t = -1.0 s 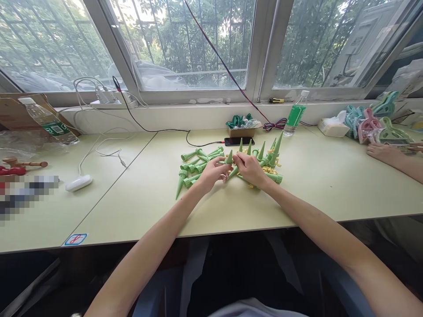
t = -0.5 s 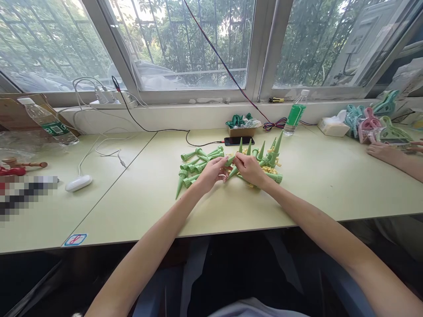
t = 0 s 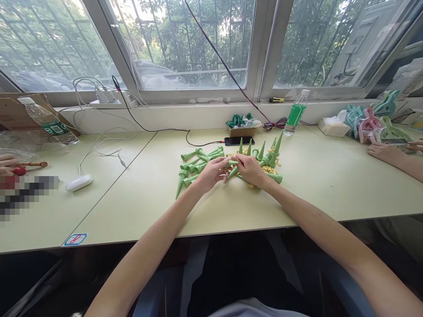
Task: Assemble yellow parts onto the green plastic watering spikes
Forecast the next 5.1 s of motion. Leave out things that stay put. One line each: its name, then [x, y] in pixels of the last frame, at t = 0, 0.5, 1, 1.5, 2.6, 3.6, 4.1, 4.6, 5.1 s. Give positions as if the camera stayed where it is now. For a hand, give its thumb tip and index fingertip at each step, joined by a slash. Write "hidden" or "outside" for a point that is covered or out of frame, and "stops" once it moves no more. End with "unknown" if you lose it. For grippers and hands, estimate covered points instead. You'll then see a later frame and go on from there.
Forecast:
left hand: [232, 159]/[232, 162] [234, 162]/[233, 160] [236, 167]/[233, 159] [237, 168]/[233, 155] [233, 158]/[227, 162] [232, 158]/[229, 162] [234, 160]/[228, 155] [235, 163]/[229, 153] [236, 164]/[232, 153]

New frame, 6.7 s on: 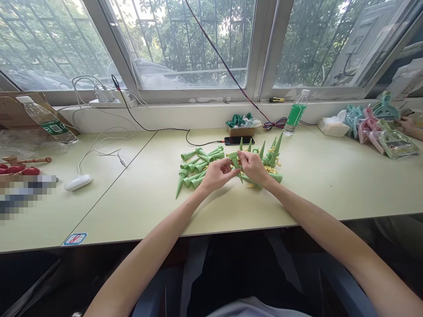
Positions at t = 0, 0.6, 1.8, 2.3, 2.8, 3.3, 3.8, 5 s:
left hand: [243, 171]/[234, 172] [237, 169]/[228, 173] [232, 156]/[229, 150] [229, 152]/[229, 163] [243, 166]/[232, 169] [245, 173]/[234, 180] [243, 175]/[234, 175] [229, 161]/[225, 160]
right hand: [236, 149]/[243, 164] [235, 151]/[242, 167] [228, 156]/[240, 168] [229, 160]/[238, 171] [233, 159]/[240, 169] [234, 153]/[244, 165] [235, 149]/[244, 165] [232, 153]/[241, 168]

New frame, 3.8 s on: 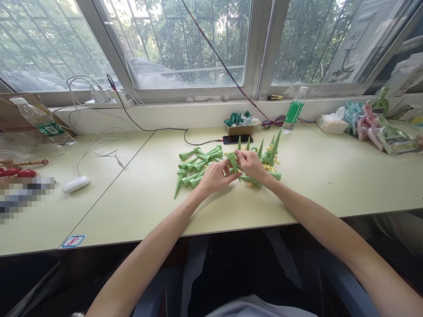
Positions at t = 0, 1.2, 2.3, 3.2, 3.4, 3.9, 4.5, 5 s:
left hand: [241, 174]/[232, 174] [227, 160]/[224, 159] [234, 161]/[231, 154] [236, 164]/[234, 155] [236, 165]/[235, 154] [236, 162]/[236, 154] [231, 153]/[236, 164] [231, 153]/[236, 163]
right hand: [233, 148]/[242, 164] [230, 151]/[240, 167] [229, 154]/[240, 167] [230, 160]/[239, 170] [230, 160]/[239, 170] stops

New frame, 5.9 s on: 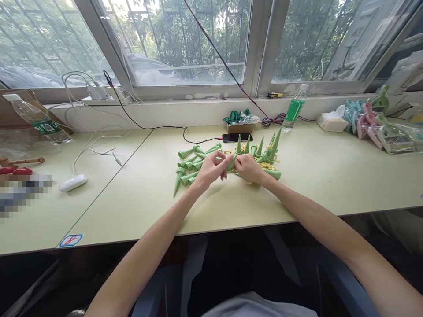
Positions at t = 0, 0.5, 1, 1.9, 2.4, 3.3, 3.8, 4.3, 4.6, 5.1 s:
green plastic watering spike: [231, 164] [232, 164] [233, 163] [234, 161] [232, 160] [230, 159] [230, 160] [232, 159] [236, 153] [232, 161]
left hand: [236, 156]/[227, 162] [237, 157]/[230, 159] [241, 167]/[231, 156] [244, 171]/[231, 151] [240, 171]/[231, 150] [233, 169]/[232, 157] [228, 167]/[232, 159] [227, 167]/[234, 158] [229, 157]/[224, 157] [232, 152]/[230, 166]
right hand: [233, 159]/[238, 169] [233, 159]/[238, 169] [233, 152]/[243, 163] [233, 147]/[242, 162] [231, 147]/[240, 162] [229, 149]/[239, 165] [228, 150]/[239, 165] [228, 149]/[239, 163] [236, 143]/[241, 160] [232, 149]/[241, 163]

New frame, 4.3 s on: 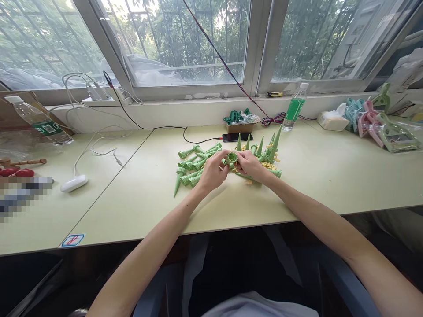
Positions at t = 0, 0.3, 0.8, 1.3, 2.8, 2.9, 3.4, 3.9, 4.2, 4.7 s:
left hand: [227, 167]/[234, 158] [229, 157]/[224, 157] [232, 152]/[230, 166] [237, 161]/[228, 167] [235, 157]/[229, 162] [235, 159]/[229, 162] [231, 160]/[229, 157] [230, 152]/[225, 164] [228, 150]/[228, 172] [232, 153]/[232, 168]
right hand: [228, 149]/[239, 163] [236, 143]/[241, 160] [232, 149]/[242, 162] stops

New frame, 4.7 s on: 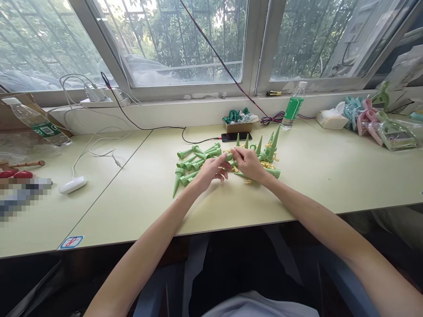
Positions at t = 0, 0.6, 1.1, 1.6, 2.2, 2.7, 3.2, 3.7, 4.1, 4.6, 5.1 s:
green plastic watering spike: [230, 158] [232, 163] [232, 165] [232, 166] [229, 166] [227, 166] [227, 166] [224, 165] [223, 163] [219, 163] [218, 165]
left hand: [230, 153]/[230, 168] [233, 157]/[228, 163] [235, 160]/[227, 161] [235, 160]/[227, 162] [233, 158]/[225, 152] [231, 158]/[224, 153] [230, 159]/[225, 153] [229, 156]/[223, 153] [224, 156]/[219, 155] [222, 157]/[220, 157] [224, 159]/[221, 158]
right hand: [230, 149]/[240, 161] [230, 149]/[239, 161] [229, 150]/[239, 162] [228, 150]/[239, 162] [227, 151]/[237, 163] [226, 152]/[235, 164] [227, 152]/[235, 165] [224, 154]/[232, 165] [223, 157]/[228, 158] [220, 165]/[227, 161] [220, 167]/[231, 167]

